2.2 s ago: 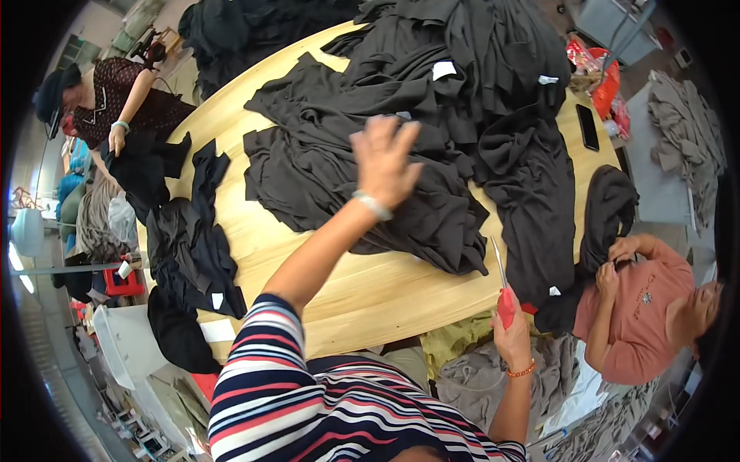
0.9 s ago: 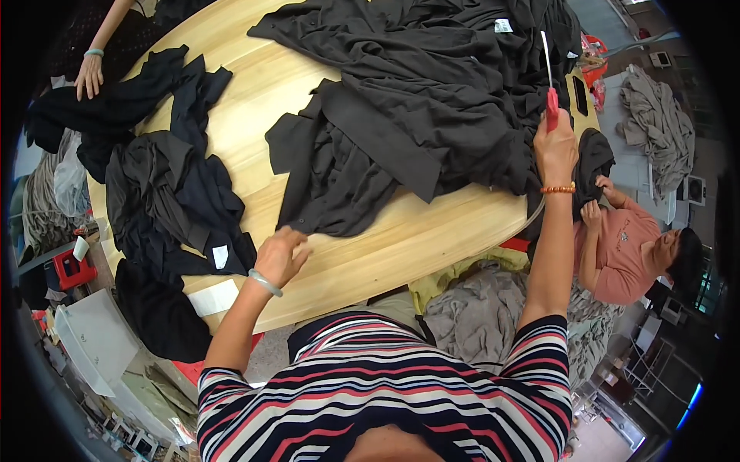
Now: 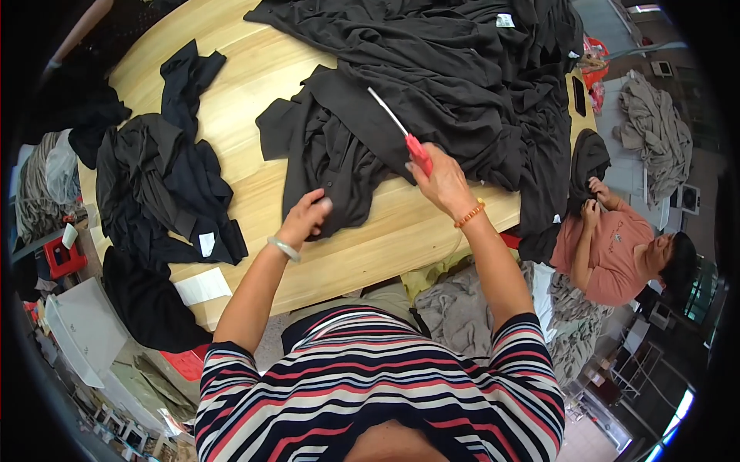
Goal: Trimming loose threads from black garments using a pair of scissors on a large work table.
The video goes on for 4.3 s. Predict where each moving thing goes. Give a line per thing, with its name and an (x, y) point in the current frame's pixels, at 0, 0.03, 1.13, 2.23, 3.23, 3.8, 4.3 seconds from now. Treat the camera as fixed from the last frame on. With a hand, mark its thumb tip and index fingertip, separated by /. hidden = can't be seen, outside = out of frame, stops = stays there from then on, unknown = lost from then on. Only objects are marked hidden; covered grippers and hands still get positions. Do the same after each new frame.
red air blow gun with metal nozzle: (416, 150) (415, 159) (385, 247) (411, 246) (408, 251) hidden hidden
black buttoned garment with white label: (341, 162) (340, 161) (336, 157) (344, 174) (346, 166) (335, 282) (458, 146)
left hand: (326, 211)/(324, 195) (324, 199)/(328, 191) (320, 208)/(322, 207) (327, 189)/(323, 187) (310, 228)/(304, 203) (293, 412)/(324, 407) outside
right hand: (416, 162)/(423, 153) (413, 170)/(420, 160) (393, 259)/(396, 249) (414, 255)/(415, 237) (412, 265)/(414, 251) (389, 276)/(392, 262) (506, 275)/(508, 263)

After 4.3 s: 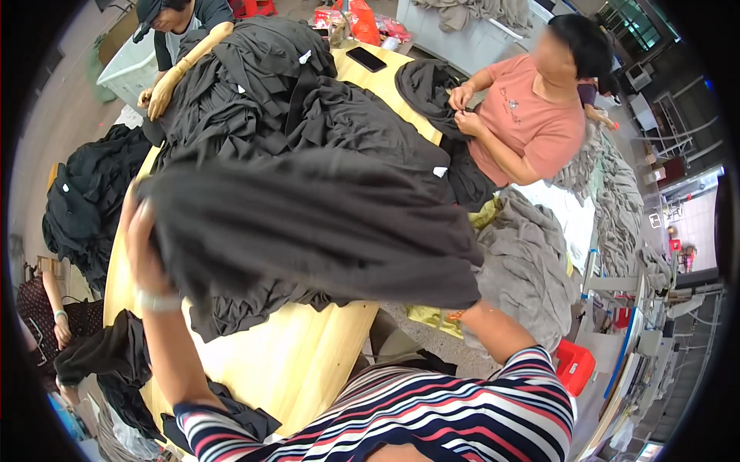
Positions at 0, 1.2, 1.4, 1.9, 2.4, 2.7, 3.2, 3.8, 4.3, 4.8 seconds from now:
red air blow gun with metal nozzle: hidden (324, 242) (326, 236) (331, 210) (244, 267) (222, 272) (229, 285) (230, 374) (246, 404) (246, 398)
black buttoned garment with white label: (312, 225) (284, 261) (269, 266) (274, 262) stops
black garment: (430, 92) (430, 92) (430, 92) (430, 92) (430, 92) (430, 92) (474, 174) (426, 66) (148, 221) (76, 298)
left hand: (142, 212)/(147, 180) (238, 291)/(234, 293) (203, 319)/(206, 318) (173, 329)/(160, 319) (268, 271)/(263, 257) (235, 272)/(236, 271) (244, 286)/(246, 293) (243, 370)/(246, 369) (254, 403)/(258, 402) (254, 400)/(255, 395)
right hand: (416, 283)/(409, 273) (323, 255)/(322, 235) (328, 256)/(327, 246) (334, 228)/(335, 216) (368, 180)/(385, 156) (432, 143)/(476, 146) (423, 169)/(435, 161) (435, 130)/(418, 121) (89, 247)/(78, 246) (39, 332)/(38, 326)

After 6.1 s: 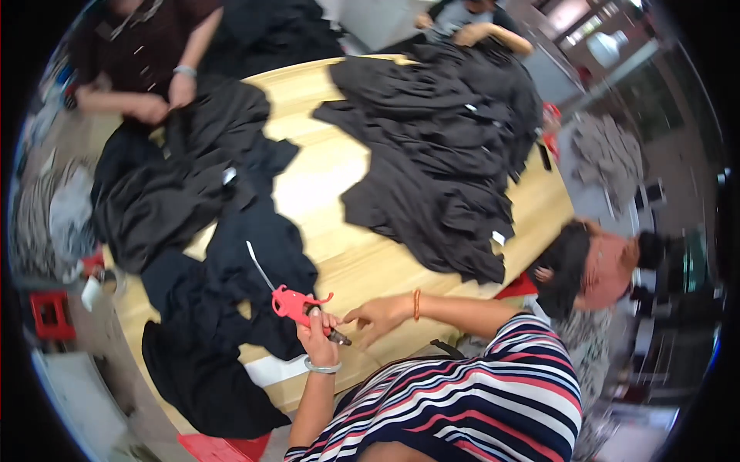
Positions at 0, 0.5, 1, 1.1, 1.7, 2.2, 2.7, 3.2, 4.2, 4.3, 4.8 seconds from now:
red air blow gun with metal nozzle: (291, 305) (511, 207) (437, 260) (445, 256) (516, 190) (479, 254) (472, 257) (474, 264) (478, 266) (474, 267) (468, 267)
black buttoned garment with white label: (422, 210) (422, 210) (429, 234) (438, 231) (457, 216) (451, 215) (451, 215) (452, 217) (451, 221) (448, 221) (465, 211)
left hand: (318, 309)/(315, 297) (406, 226)/(415, 194) (373, 299)/(373, 285) (373, 292)/(376, 281) (411, 208)/(411, 193) (419, 229)/(420, 202) (417, 227)/(416, 200) (410, 232)/(408, 226) (409, 232)/(409, 211) (398, 228)/(398, 217) (450, 227)/(451, 222)
right hand: (358, 338)/(351, 322) (501, 242)/(499, 244) (451, 281)/(452, 263) (462, 275)/(461, 267) (512, 211)/(517, 215) (485, 261)/(487, 251) (478, 267)/(481, 257) (479, 273)/(479, 263) (484, 274)/(482, 263) (479, 275)/(478, 266) (476, 275)/(476, 269)

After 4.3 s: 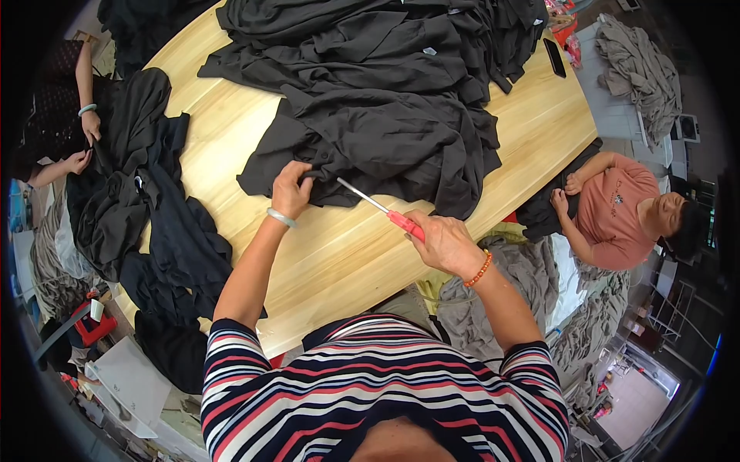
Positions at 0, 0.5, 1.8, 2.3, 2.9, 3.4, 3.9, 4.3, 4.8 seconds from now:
red air blow gun with metal nozzle: (404, 223) (395, 223) (425, 196) (382, 183) (382, 182) (339, 209) (364, 165) (353, 206) (401, 205)
black buttoned garment with white label: (382, 150) (379, 147) (367, 147) (360, 145) (353, 141) (358, 145) (353, 146) (355, 149) (371, 158)
left hand: (313, 173)/(310, 160) (346, 179)/(350, 170) (334, 199)/(327, 180) (336, 202)/(327, 179) (322, 184)/(313, 161) (329, 201)/(324, 175) (285, 209)/(277, 188) (289, 213)/(286, 200) (313, 227)/(296, 209)
right hand: (411, 235)/(412, 220) (405, 235)/(409, 225) (435, 211)/(423, 179) (398, 201)/(385, 170) (398, 194)/(386, 167) (362, 215)/(350, 194) (374, 185)/(362, 160) (370, 215)/(354, 188) (406, 217)/(399, 191)

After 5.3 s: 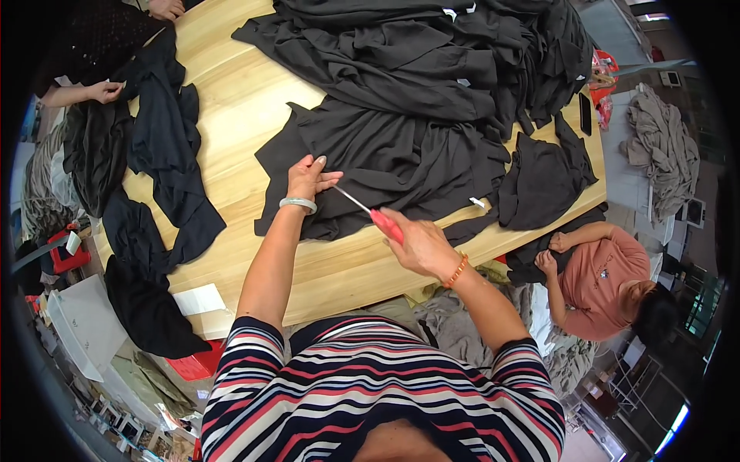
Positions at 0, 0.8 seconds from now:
black buttoned garment with white label: (387, 164) (478, 172)
left hand: (323, 157)/(321, 160) (480, 380)/(474, 369)
right hand: (390, 238)/(388, 209) (512, 207)/(517, 204)

